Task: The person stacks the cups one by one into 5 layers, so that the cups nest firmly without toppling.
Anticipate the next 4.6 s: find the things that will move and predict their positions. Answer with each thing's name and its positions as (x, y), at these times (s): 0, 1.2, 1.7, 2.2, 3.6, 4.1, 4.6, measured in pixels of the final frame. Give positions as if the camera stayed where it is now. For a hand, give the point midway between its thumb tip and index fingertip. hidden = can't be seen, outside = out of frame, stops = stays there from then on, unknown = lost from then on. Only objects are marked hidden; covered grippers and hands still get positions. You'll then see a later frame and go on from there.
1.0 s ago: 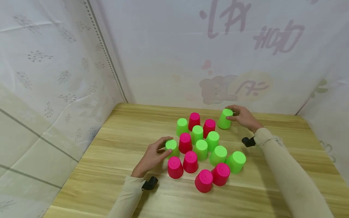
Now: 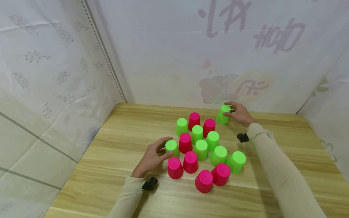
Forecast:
green plastic cup: (172, 148) (162, 125) (170, 115) (173, 113) stops
green plastic cup: (236, 162) (236, 162) (236, 162) (236, 162) (237, 162) (238, 158) (236, 147)
left hand: (169, 147) (158, 121) (166, 110) (169, 108) (168, 109) (162, 110) (163, 120)
right hand: (221, 109) (236, 132) (232, 155) (233, 160) (234, 159) (236, 154) (233, 143)

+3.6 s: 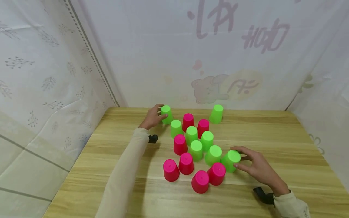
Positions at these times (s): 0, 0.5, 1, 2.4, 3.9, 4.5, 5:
green plastic cup: (231, 161) (232, 157) (229, 146) (208, 108) (203, 113) stops
left hand: (161, 110) (155, 112) (156, 122) (172, 126) (173, 127) (173, 126) (172, 120)
right hand: (228, 158) (230, 153) (227, 142) (204, 101) (199, 109) (200, 107) (206, 103)

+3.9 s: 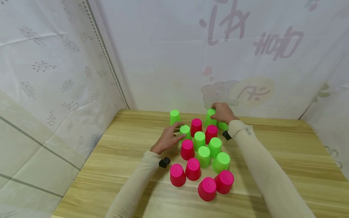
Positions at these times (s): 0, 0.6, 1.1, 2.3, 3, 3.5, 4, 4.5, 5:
green plastic cup: (185, 133) (185, 133) (185, 128) (196, 113) (199, 115) stops
left hand: (181, 131) (182, 130) (180, 124) (192, 110) (194, 113) (192, 109) (182, 101) (170, 109) (169, 116)
right hand: (208, 114) (208, 112) (215, 108) (226, 119) (227, 127) (228, 129) (227, 132) (219, 140) (211, 145)

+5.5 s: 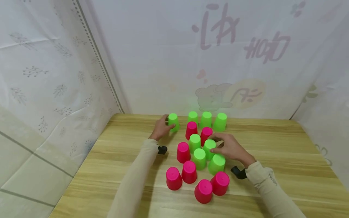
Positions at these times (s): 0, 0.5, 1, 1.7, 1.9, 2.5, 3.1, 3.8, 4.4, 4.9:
green plastic cup: (209, 148) (211, 148) (216, 147) (228, 137) (231, 131) (232, 124) (233, 123) stops
green plastic cup: (195, 143) (195, 143) (195, 143) (195, 143) (195, 143) (196, 142) (195, 142) (191, 130) (185, 113) (186, 108)
left hand: (169, 121) (175, 120) (172, 120) (179, 133) (184, 138) (192, 140) (192, 141) (186, 127) (179, 108) (181, 103)
right hand: (205, 147) (207, 146) (213, 145) (226, 132) (229, 127) (230, 119) (231, 117) (235, 116) (230, 132) (214, 156)

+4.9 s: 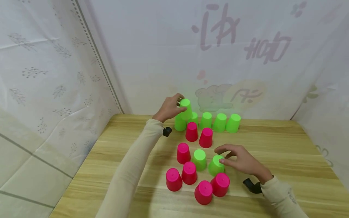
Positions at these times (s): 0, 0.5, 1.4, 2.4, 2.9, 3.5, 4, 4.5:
green plastic cup: (216, 165) (216, 165) (217, 164) (218, 145) (207, 124) (201, 110) (199, 109) (202, 108)
left hand: (181, 104) (182, 103) (180, 105) (178, 131) (182, 151) stops
right hand: (213, 157) (211, 163) (213, 162) (215, 141) (204, 118) (197, 104) (195, 102) (200, 101)

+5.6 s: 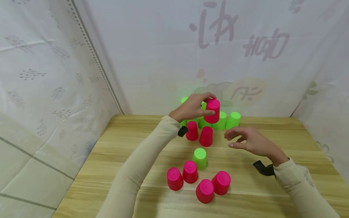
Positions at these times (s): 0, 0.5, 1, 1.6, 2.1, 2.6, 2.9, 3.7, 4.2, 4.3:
pink plastic cup: (221, 183) (221, 183) (221, 183) (221, 183) (221, 183) (220, 180) (221, 161) (231, 111) (232, 109) (232, 109)
left hand: (212, 107) (215, 103) (213, 102) (213, 101) (214, 100) (188, 135) (175, 157) (170, 174) (169, 179) (169, 178)
right hand: (223, 142) (224, 149) (225, 152) (223, 165) (219, 181) (217, 175) (219, 155) (228, 106) (228, 103) (228, 103)

